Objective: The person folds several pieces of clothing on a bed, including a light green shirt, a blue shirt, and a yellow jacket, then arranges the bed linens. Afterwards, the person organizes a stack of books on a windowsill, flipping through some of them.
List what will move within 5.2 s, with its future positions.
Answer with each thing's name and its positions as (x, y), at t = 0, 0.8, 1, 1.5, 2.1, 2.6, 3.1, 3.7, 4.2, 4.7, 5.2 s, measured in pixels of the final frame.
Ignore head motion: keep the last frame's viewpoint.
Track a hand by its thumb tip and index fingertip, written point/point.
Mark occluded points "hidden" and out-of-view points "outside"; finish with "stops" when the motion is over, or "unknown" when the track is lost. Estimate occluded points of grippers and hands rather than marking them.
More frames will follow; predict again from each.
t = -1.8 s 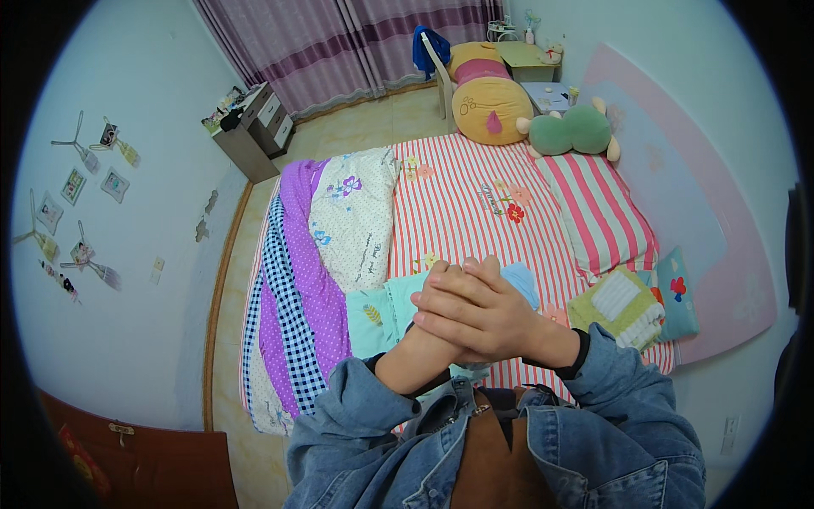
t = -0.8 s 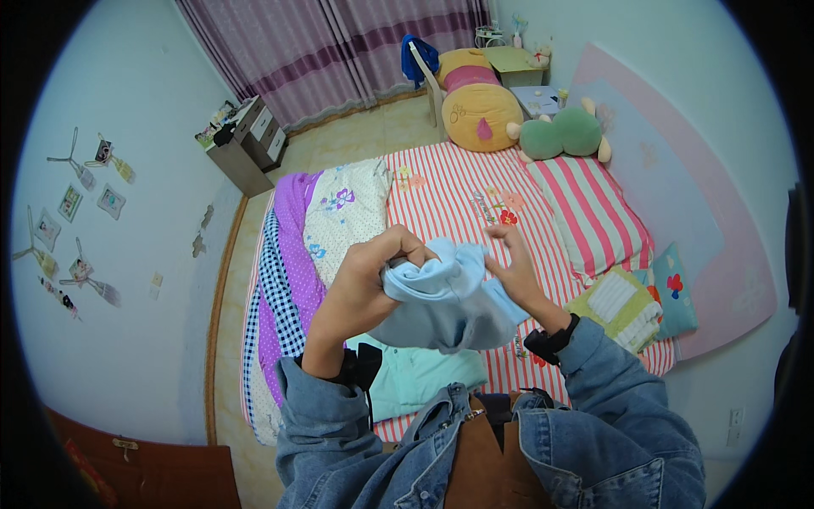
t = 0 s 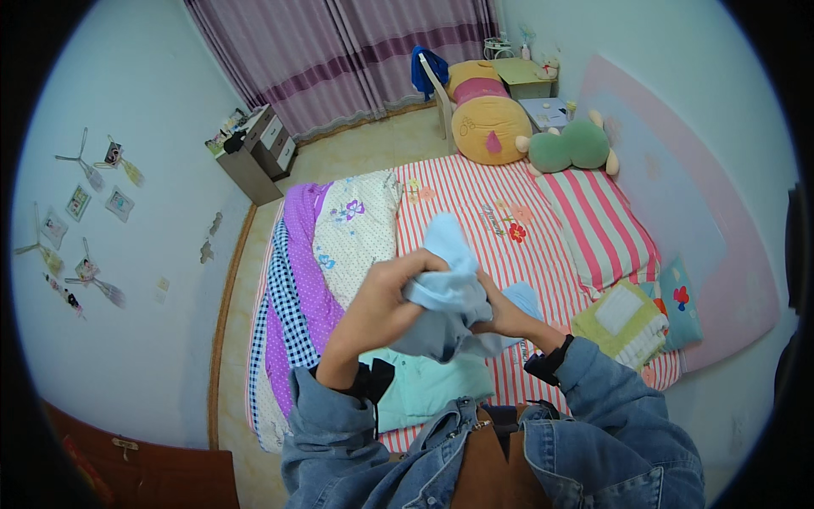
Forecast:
light blue garment with cat print: (449, 296) (423, 326) (438, 333) (501, 338) (507, 307) (493, 282) stops
fluffy yellow-green jacket with white trim: (622, 326) (622, 326) (622, 326) (622, 326) (622, 326) (622, 326) (620, 330) (577, 302) (508, 326) (393, 359) (433, 364)
left hand: (426, 299)/(437, 278) (396, 276)/(397, 260) (383, 263)/(365, 234) (461, 342)/(472, 330) (450, 324)/(465, 319) (423, 357)/(429, 354) (427, 385)/(430, 386) (468, 331)/(466, 330) (452, 340)/(467, 327) (370, 346)/(391, 312) (345, 312)/(367, 268)
right hand: (469, 332)/(468, 269) (469, 374)/(443, 331) (482, 331)/(455, 332) (519, 275)/(492, 284) (504, 310)/(491, 308) (583, 310)/(577, 313) (645, 327)/(648, 334) (541, 399)/(531, 387) (540, 317)/(540, 282) (471, 307)/(473, 294) (559, 231)/(534, 225)

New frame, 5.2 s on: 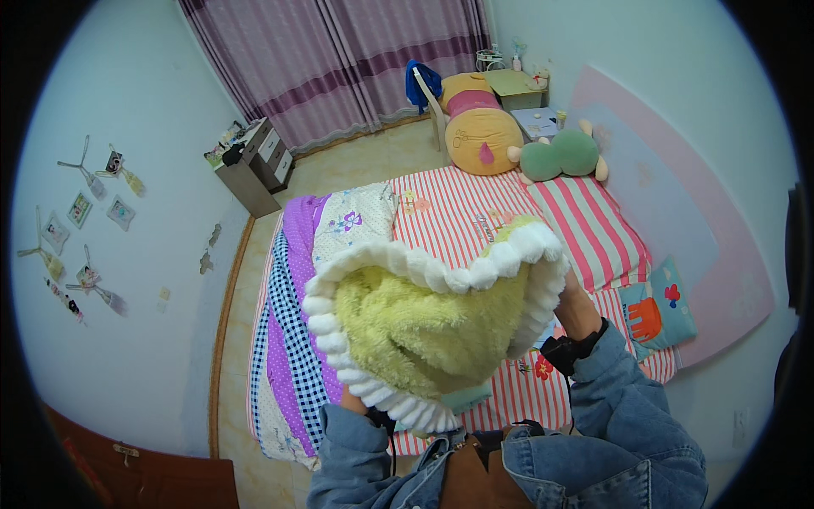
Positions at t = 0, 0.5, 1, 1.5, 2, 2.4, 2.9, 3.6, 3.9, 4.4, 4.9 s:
fluffy yellow-green jacket with white trim: (432, 324) (419, 331) (421, 332) (419, 349) (411, 343) (413, 305) (473, 347) (442, 348) (442, 355) stops
left hand: (355, 301)/(373, 265) (325, 329)/(355, 293) (311, 344)/(358, 308) (306, 357)/(350, 328) (290, 343)/(334, 323) (290, 285)/(269, 265) (368, 397)/(358, 393) (371, 347)/(350, 323) (380, 415)/(360, 409) (302, 415)/(290, 411) (421, 437)/(426, 422)
right hand: (542, 231)/(518, 227) (536, 250)/(501, 254) (526, 267)/(484, 272) (517, 290)/(469, 314) (523, 274)/(503, 257) (529, 220)/(527, 207) (588, 294)/(585, 284) (507, 287)/(506, 272) (506, 363)/(508, 361) (495, 394)/(506, 377) (509, 399)/(515, 379)

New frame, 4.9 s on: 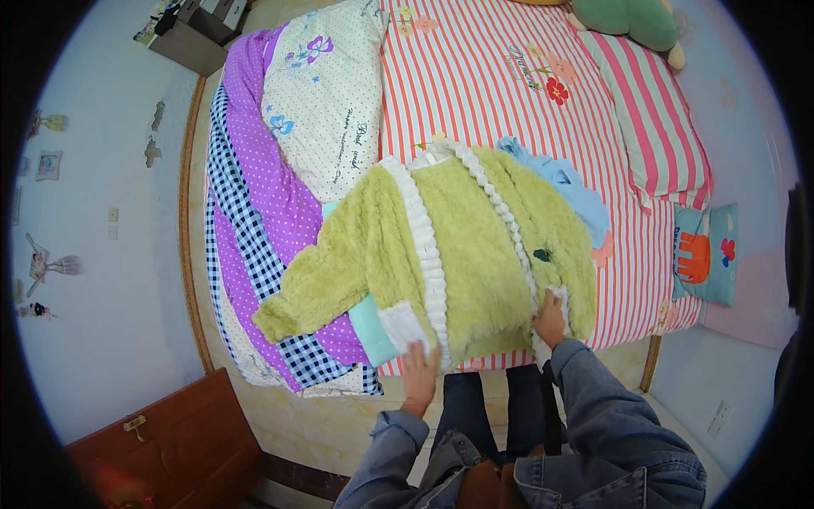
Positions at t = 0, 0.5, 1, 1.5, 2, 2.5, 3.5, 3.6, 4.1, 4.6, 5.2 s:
fluffy yellow-green jacket with white trim: (464, 255) (461, 255) (465, 256) (472, 257) (459, 258) (457, 255) (450, 256) (450, 256) (444, 255) (456, 256) (445, 253)
left hand: (429, 366)/(434, 346) (392, 395)/(395, 378) (475, 389)/(476, 372) (452, 306)/(457, 297) (479, 347)/(470, 341) (456, 362)/(455, 359) (301, 316)/(315, 310) (300, 312)/(310, 307) (423, 293)/(408, 274) (377, 259)/(355, 253) (361, 259)/(356, 259)
right hand: (537, 316)/(549, 291) (537, 311)/(553, 286) (527, 308)/(534, 287) (541, 359)/(529, 337) (550, 296)/(570, 279) (600, 271)/(602, 275) (499, 295)/(496, 285) (495, 297)/(491, 287) (525, 279)/(521, 273) (554, 249)/(556, 245) (526, 222)/(543, 210)

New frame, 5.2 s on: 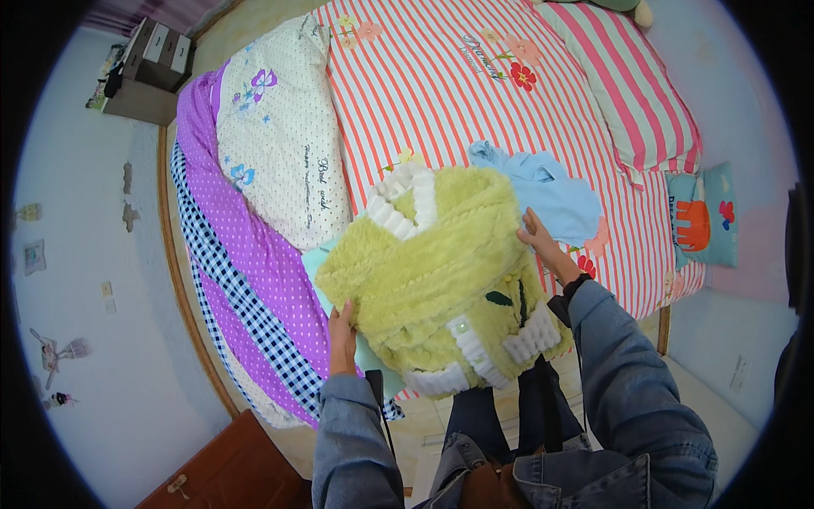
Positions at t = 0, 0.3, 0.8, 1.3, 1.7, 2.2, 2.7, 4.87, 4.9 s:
fluffy yellow-green jacket with white trim: (435, 276) (435, 278) (480, 347) (478, 342) (503, 355) (397, 266) (678, 228) stops
folded mint green shirt: (318, 271) (318, 271) (318, 271) (318, 271) (318, 271) (318, 271) (378, 353) (635, 261) (635, 261)
left hand: (351, 301)/(347, 298) (358, 308)/(346, 292) (414, 412)/(417, 397) (429, 382)/(407, 364) (436, 417)/(432, 403) (436, 375)/(450, 366) (351, 341)/(337, 344) unknown
right hand: (513, 230)/(529, 210) (501, 245)/(500, 222) (566, 325)/(560, 308) (543, 321)/(548, 291) (585, 335)/(578, 298) (589, 269)/(588, 228) (487, 274)/(510, 249) (617, 298)/(619, 282) (617, 300)/(618, 284)

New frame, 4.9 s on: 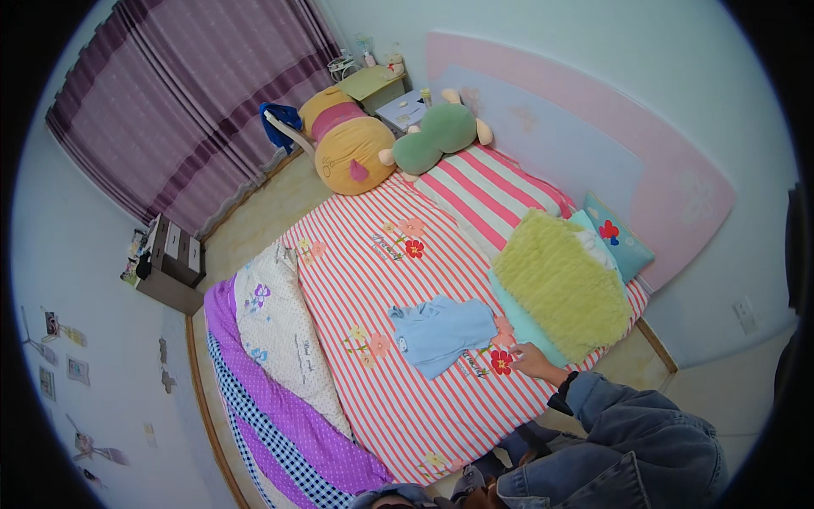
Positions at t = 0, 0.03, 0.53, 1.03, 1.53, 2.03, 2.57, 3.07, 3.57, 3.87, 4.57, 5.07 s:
teal elephant cushion: (618, 239) (618, 239) (618, 239) (618, 239) (602, 245) (585, 296) (585, 305) (590, 297) (593, 293) (596, 289) (601, 277) (603, 270)
pink and white striped pillow: (490, 195) (490, 195) (490, 195) (490, 195) (490, 195) (501, 197) (466, 197) (388, 247) (429, 221) (475, 203) (510, 207) (513, 200)
green plush toy: (435, 137) (435, 137) (435, 137) (435, 137) (435, 137) (435, 137) (432, 136) (381, 123) (428, 141) stops
right hand: (510, 365)/(511, 354) (509, 367)/(510, 356) (542, 378)/(544, 365) unknown

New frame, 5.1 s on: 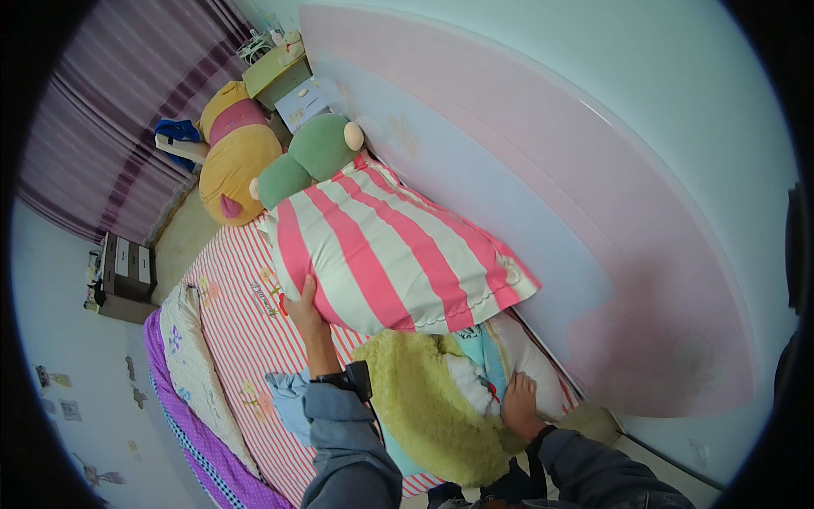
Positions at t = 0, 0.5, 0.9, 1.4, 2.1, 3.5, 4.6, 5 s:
teal elephant cushion: (519, 364) (515, 367) (518, 367) (513, 390) (513, 390) (513, 390) hidden hidden
pink and white striped pillow: (397, 252) (371, 251) (371, 251) (371, 251) (371, 251) (371, 251) (371, 251) hidden
red and white striped bed sheet: (249, 331) (249, 331) (249, 331) (249, 331) (249, 331) (249, 331) (190, 489) (216, 436)
purple, white and checkered quilt: (193, 401) (193, 401) (193, 401) (193, 401) (193, 401) (193, 401) (163, 381) (146, 321)
left hand: (319, 282)/(308, 273) (390, 403)/(366, 395) (436, 452)/(422, 443) outside/(389, 508) outside outside outside outside
right hand: (508, 393)/(516, 371) (519, 391)/(530, 358) (522, 385)/(539, 349) (449, 446)/(442, 427) outside outside/(291, 499) (201, 501)/(202, 495) (181, 477)/(186, 473)

